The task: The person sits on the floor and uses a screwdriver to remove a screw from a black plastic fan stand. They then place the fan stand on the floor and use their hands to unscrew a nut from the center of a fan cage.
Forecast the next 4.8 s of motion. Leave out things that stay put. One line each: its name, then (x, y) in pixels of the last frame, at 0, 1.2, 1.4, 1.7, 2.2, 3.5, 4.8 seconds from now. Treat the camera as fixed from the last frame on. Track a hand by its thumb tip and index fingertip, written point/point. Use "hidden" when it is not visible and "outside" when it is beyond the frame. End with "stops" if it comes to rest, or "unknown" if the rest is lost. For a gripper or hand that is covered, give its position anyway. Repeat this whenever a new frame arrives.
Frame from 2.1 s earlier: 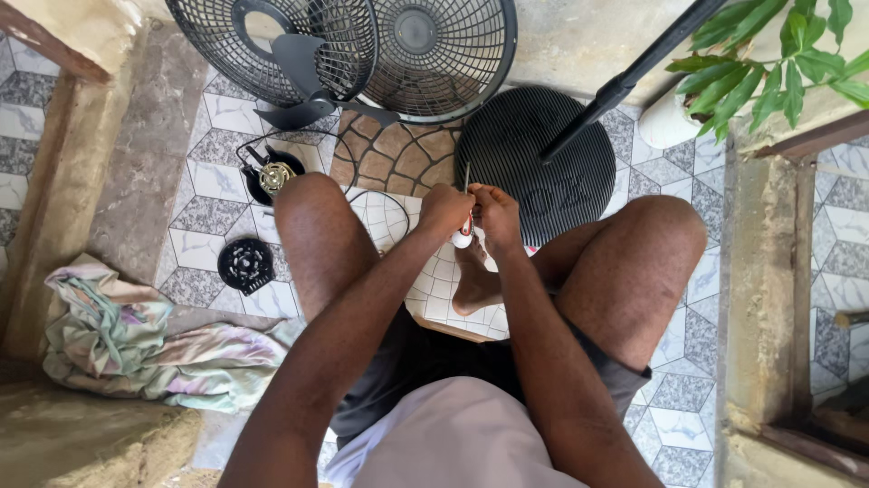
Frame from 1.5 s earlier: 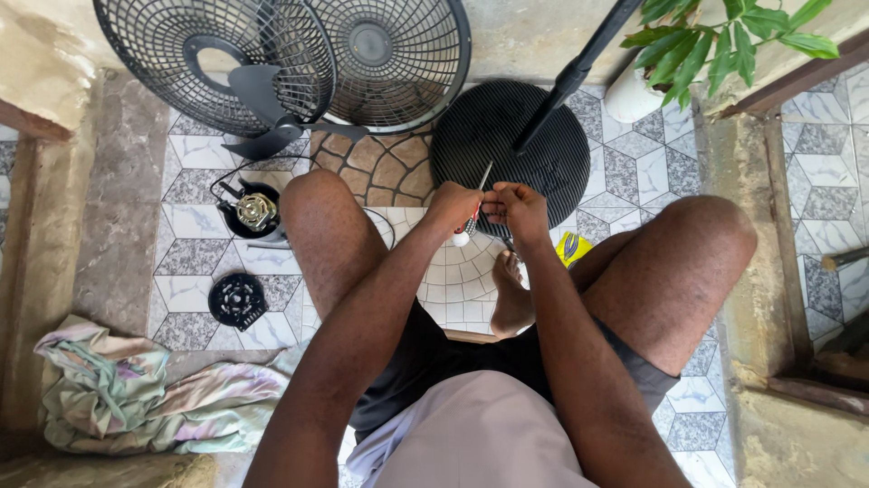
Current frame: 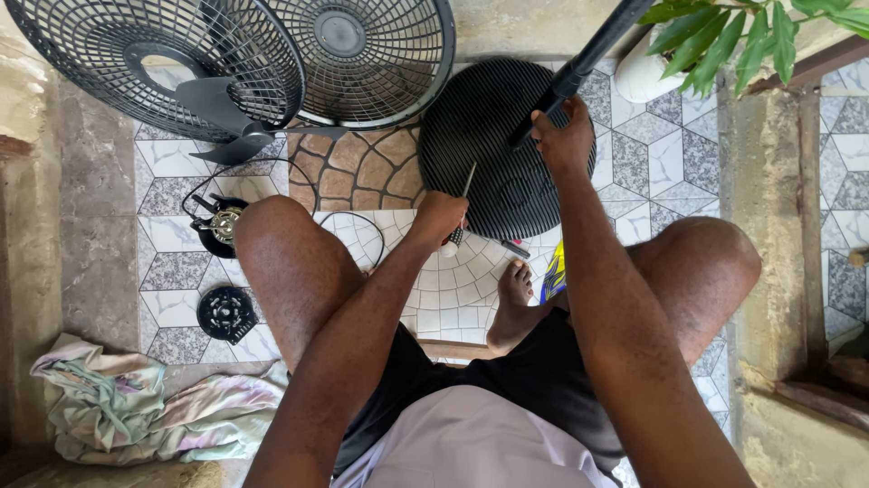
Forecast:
screwdriver with flag-patterned handle: (462, 206) (445, 222) (436, 227) (420, 229) (409, 232) (393, 239) (411, 146)
black fan stand with pole and round base: (527, 133) (512, 165) (497, 171) (476, 179) (457, 195) (440, 195) (442, 197)
left hand: (462, 209)/(463, 218) (447, 210)/(450, 220) (440, 214)/(443, 224) (423, 214)/(427, 227) (409, 217)/(414, 228) (392, 222)/(398, 236) (441, 146)/(422, 137)
right hand: (536, 115)/(567, 95) (519, 138)/(533, 136) (498, 151)/(510, 149) (467, 163)/(481, 159) (449, 175)/(462, 174) (432, 183)/(446, 174) (443, 94)/(484, 3)

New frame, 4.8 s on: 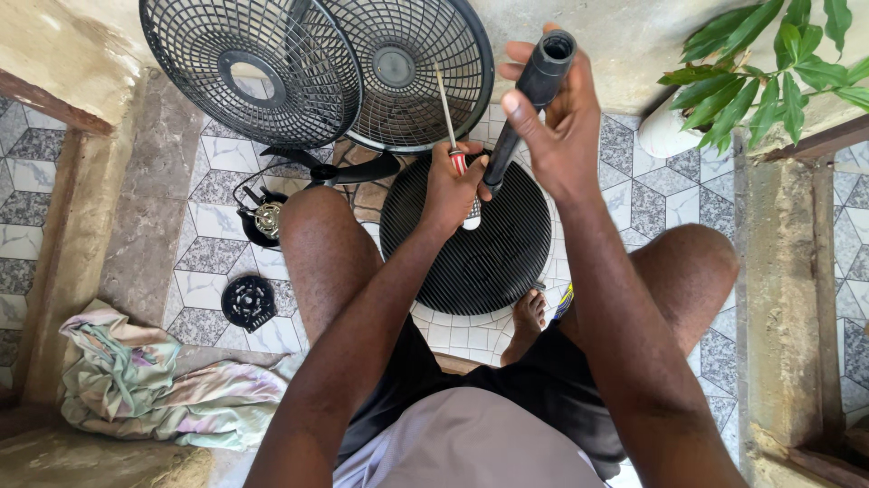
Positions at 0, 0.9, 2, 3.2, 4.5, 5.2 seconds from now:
screwdriver with flag-patterned handle: (456, 156) (472, 164) (476, 171) (462, 181) (465, 163) (438, 171)
left hand: (484, 159)/(467, 150) (482, 151)/(493, 153) (483, 162)/(499, 166) (493, 197)/(489, 173) (491, 174)/(494, 151) (462, 173)/(461, 165)
right hand: (505, 102)/(549, 32) (495, 71)/(505, 86) (500, 57)/(510, 92) (479, 103)/(502, 132) (482, 177)/(484, 134) (489, 165)/(488, 138)

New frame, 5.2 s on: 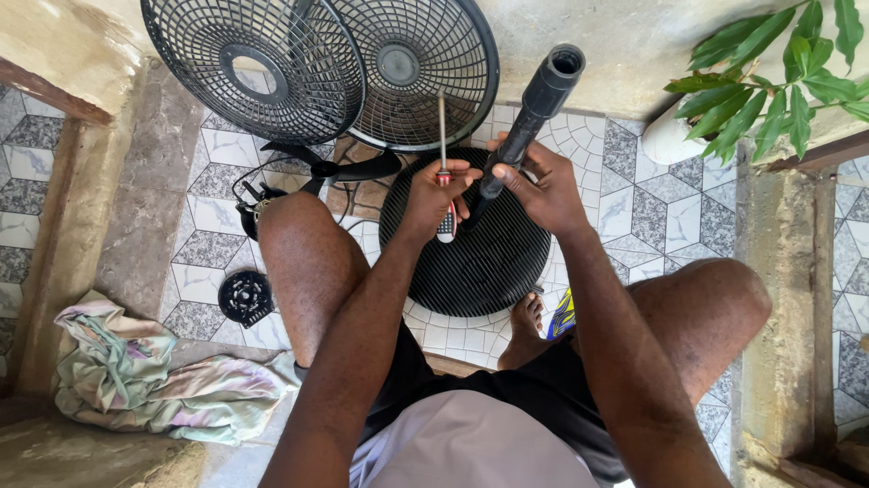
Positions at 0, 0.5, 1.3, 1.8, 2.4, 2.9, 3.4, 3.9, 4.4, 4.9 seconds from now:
screwdriver with flag-patterned handle: (444, 174) (440, 171) (489, 146) stops
left hand: (468, 177)/(467, 168) (460, 167)/(462, 169) (519, 173)/(523, 149) stops
right hand: (497, 170)/(496, 143) (499, 172)/(499, 147) (483, 205)/(487, 181) (489, 207)/(492, 179) (486, 202)/(500, 168) (486, 205)/(493, 179) (485, 207)/(494, 184) (488, 208)/(493, 180) (489, 210)/(496, 186) (487, 209)/(490, 194)

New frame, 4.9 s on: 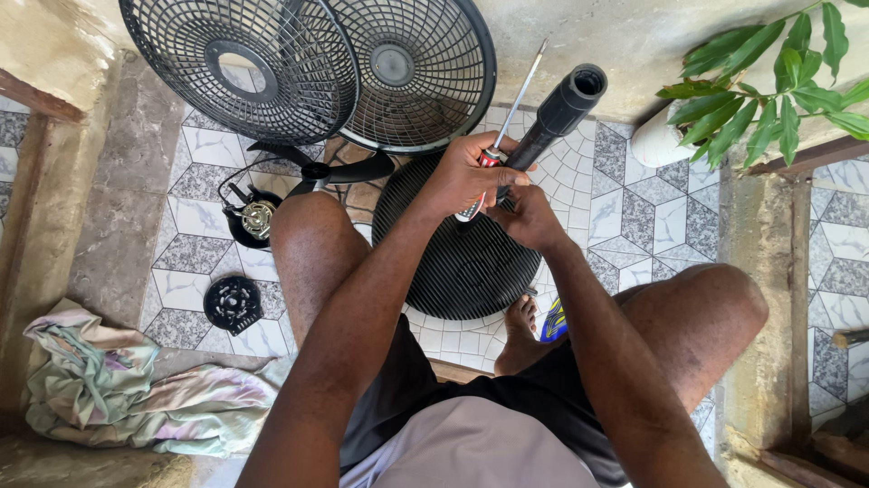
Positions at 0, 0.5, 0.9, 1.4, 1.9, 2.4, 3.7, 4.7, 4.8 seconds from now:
screwdriver with flag-patterned handle: (493, 152) (491, 153) (490, 152) (492, 153) (487, 152) (456, 197) (457, 205) stops
left hand: (523, 177)/(525, 161) (521, 175)/(522, 162) (522, 175)/(523, 162) (519, 175)/(522, 163) (519, 175)/(520, 158) (470, 212)/(477, 183) (484, 215)/(482, 193) (480, 218)/(476, 202) (481, 219)/(475, 202)
right hand: (485, 213)/(488, 198) (483, 212)/(487, 195) (486, 207)/(496, 194) (490, 211)/(499, 200) (483, 206)/(494, 190) (488, 154)/(489, 155) (474, 172)/(480, 178) (452, 177)/(463, 167) (467, 164)/(475, 156)

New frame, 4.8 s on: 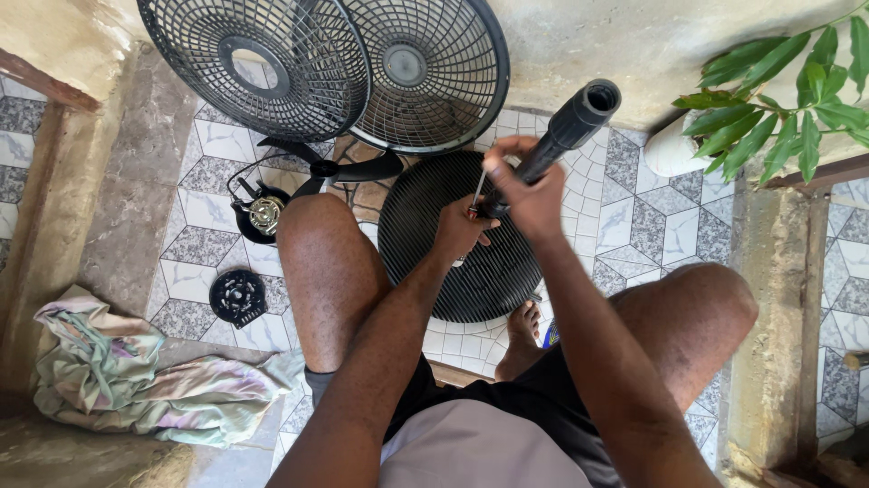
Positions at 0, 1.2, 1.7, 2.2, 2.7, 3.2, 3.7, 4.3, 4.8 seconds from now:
screwdriver with flag-patterned handle: (472, 210) (474, 211) (476, 208) (476, 211) (475, 210) (477, 211) (477, 208) (487, 216) (500, 216)
black fan stand with pole and round base: (487, 211) (488, 212) (490, 209) (491, 210) (489, 210) (490, 210) (490, 210) (502, 214) (519, 217)
left hand: (498, 221)/(493, 204) (498, 222)/(495, 207) (486, 216)/(495, 210) (500, 223)/(494, 207) (499, 224)/(495, 206) (498, 217)/(496, 210) (495, 218)/(498, 208) (511, 224)/(508, 214) (526, 231)/(524, 215)
right hand: (491, 165)/(498, 158) (478, 201)/(482, 197) (480, 181)/(487, 182) (490, 170)/(492, 179) (500, 155)/(508, 181) (479, 189)/(484, 197) (482, 184)/(487, 196) (495, 187)/(497, 202) (520, 182)/(522, 195)

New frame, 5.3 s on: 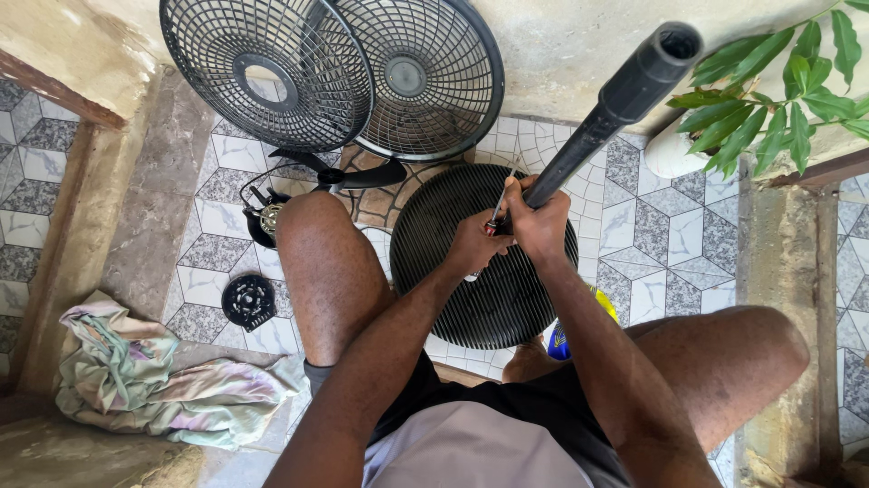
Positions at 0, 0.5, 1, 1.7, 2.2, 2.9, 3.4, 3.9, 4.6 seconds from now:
black fan stand with pole and round base: (509, 222) (497, 227) (492, 227) (496, 220) stops
left hand: (519, 240)/(513, 222) (504, 242)/(498, 229) (499, 242)/(491, 230) (502, 237)/(495, 224) (486, 230)/(491, 210) (495, 232)/(488, 222) (488, 227)/(488, 216) (489, 229)/(486, 226) (487, 225)/(486, 224)
right hand: (509, 181)/(508, 196) (490, 190)/(492, 205) (482, 193)/(484, 207) (486, 196)/(490, 210) (473, 197)/(487, 203) (470, 220)/(480, 214) (479, 198)/(489, 197) (471, 205)/(508, 189) (471, 216)/(507, 190)

